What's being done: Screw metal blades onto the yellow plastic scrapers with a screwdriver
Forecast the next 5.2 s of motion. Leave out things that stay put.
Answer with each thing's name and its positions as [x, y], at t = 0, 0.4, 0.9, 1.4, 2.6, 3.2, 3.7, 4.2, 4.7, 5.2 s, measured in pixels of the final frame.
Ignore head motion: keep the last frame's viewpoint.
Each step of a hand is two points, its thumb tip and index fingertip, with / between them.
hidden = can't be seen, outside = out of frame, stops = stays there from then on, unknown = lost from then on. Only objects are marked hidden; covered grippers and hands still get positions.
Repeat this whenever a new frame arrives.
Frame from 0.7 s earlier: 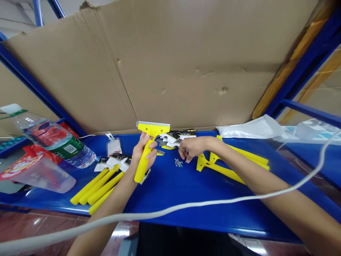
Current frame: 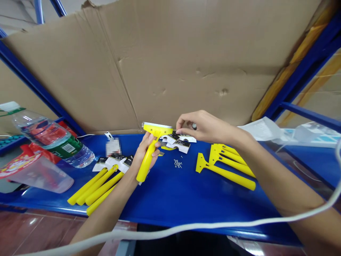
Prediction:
yellow plastic scraper with blade: [149, 151] [155, 154] [160, 157] [161, 159] [160, 159] [163, 158] [165, 159] [165, 159] [165, 159] [166, 163]
black and yellow screwdriver: [194, 127] hidden hidden hidden hidden hidden hidden [192, 133] [193, 134] hidden
left hand: [156, 134]/[152, 131] [164, 139]/[163, 133] [168, 142]/[167, 135] [170, 144]/[169, 138] [169, 143]/[167, 134] [171, 143]/[168, 138] [173, 143]/[168, 142] [172, 144]/[167, 142] [172, 144]/[167, 144] [178, 149]/[170, 146]
right hand: [178, 131]/[178, 133] [176, 137]/[177, 139] [180, 140]/[182, 143] [181, 142]/[182, 145] [177, 148]/[180, 144] [179, 146]/[180, 142] [178, 147]/[182, 144] [180, 149]/[183, 144] [180, 147]/[183, 145] [182, 151]/[188, 147]

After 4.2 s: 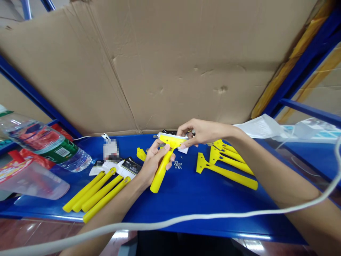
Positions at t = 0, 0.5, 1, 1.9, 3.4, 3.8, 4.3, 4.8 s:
yellow plastic scraper with blade: [165, 161] [164, 161] [166, 165] [158, 158] [169, 169] stops
black and yellow screwdriver: [192, 133] [193, 134] hidden hidden [185, 139] [186, 139] hidden hidden
left hand: [171, 145]/[166, 143] [171, 145]/[166, 145] [177, 150]/[169, 147] [165, 142]/[158, 139] [182, 156]/[176, 152] stops
right hand: [180, 150]/[182, 145] [180, 148]/[183, 146] [182, 152]/[188, 147] [183, 159]/[181, 158] [181, 150]/[181, 150] [180, 151]/[182, 151] [179, 153]/[183, 153] [178, 151]/[180, 152]

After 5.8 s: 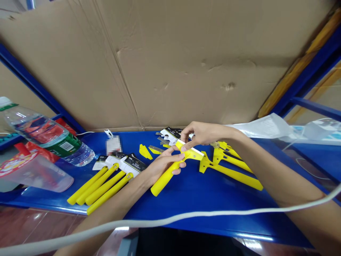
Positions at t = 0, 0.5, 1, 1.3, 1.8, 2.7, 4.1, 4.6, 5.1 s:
yellow plastic scraper with blade: [172, 167] [171, 166] [164, 158] stops
black and yellow screwdriver: hidden hidden [201, 120] [201, 110] [192, 115] [187, 122] [185, 126] [186, 126] [188, 123]
left hand: [186, 156]/[182, 150] [184, 154]/[181, 149] [172, 141]/[167, 141] [170, 140]/[165, 138] [172, 140]/[165, 139] [171, 139]/[164, 140] stops
right hand: [183, 152]/[184, 148] [180, 148]/[182, 147] [184, 121]/[181, 114] [196, 106]/[192, 98] [184, 117]/[186, 111] [180, 129]/[180, 126] [185, 136]/[178, 127] [189, 134]/[179, 123] [188, 133]/[182, 121]

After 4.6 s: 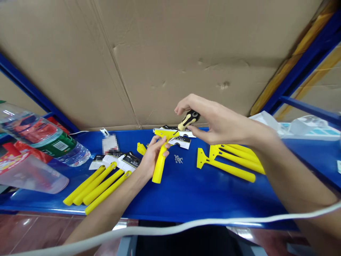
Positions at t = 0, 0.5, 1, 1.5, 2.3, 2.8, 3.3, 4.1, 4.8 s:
black and yellow screwdriver: [185, 122] [187, 120] [189, 122] [190, 124] [190, 120] [188, 119] [188, 120] [185, 118] [188, 114]
right hand: [188, 130]/[179, 120] [187, 130]/[182, 118] [185, 129]/[186, 125] [191, 130]/[189, 126] [186, 127]/[185, 118] [185, 127]/[182, 118] [186, 126]/[181, 120] [181, 126]/[182, 114] [188, 122]/[185, 110]

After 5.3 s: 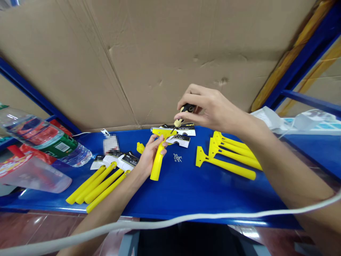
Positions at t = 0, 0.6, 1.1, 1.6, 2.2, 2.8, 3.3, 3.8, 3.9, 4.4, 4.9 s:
yellow plastic scraper with blade: [159, 151] [159, 151] [159, 152] [159, 152] [159, 152] [160, 153] [160, 154] [161, 154] [161, 154] [163, 155] [164, 157]
black and yellow screwdriver: [182, 116] [182, 115] [182, 116] [182, 118] [182, 118] [184, 118] [183, 119] [186, 117] [188, 117] [188, 111] [185, 117]
left hand: [165, 136]/[159, 136] [165, 135]/[159, 136] [165, 136]/[159, 136] [165, 135]/[159, 135] [165, 136]/[159, 135] [167, 137]/[161, 136] [168, 138]/[161, 137] [169, 137]/[161, 138] [169, 138]/[162, 138] [171, 139]/[165, 138] [173, 141]/[167, 140]
right hand: [176, 119]/[179, 116] [180, 122]/[178, 113] [176, 121]/[179, 116] [179, 125]/[176, 119] [180, 125]/[178, 121] [180, 122]/[180, 119] [179, 127]/[180, 121] [182, 125]/[183, 119] [183, 126]/[184, 121] [181, 116]/[188, 113] [179, 123]/[184, 119]

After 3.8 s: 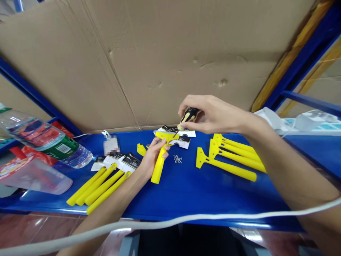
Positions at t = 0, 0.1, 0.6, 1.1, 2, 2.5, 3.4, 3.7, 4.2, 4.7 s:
black and yellow screwdriver: [185, 119] [188, 119] [187, 113] [185, 119] [180, 122] stops
right hand: [182, 127]/[183, 121] [182, 128]/[183, 123] [181, 118]/[187, 115] [178, 125]/[183, 121] [175, 128]/[177, 122] [180, 126]/[175, 122] [177, 128]/[173, 122] [179, 128]/[174, 120] [175, 129]/[173, 121] [175, 129]/[173, 121]

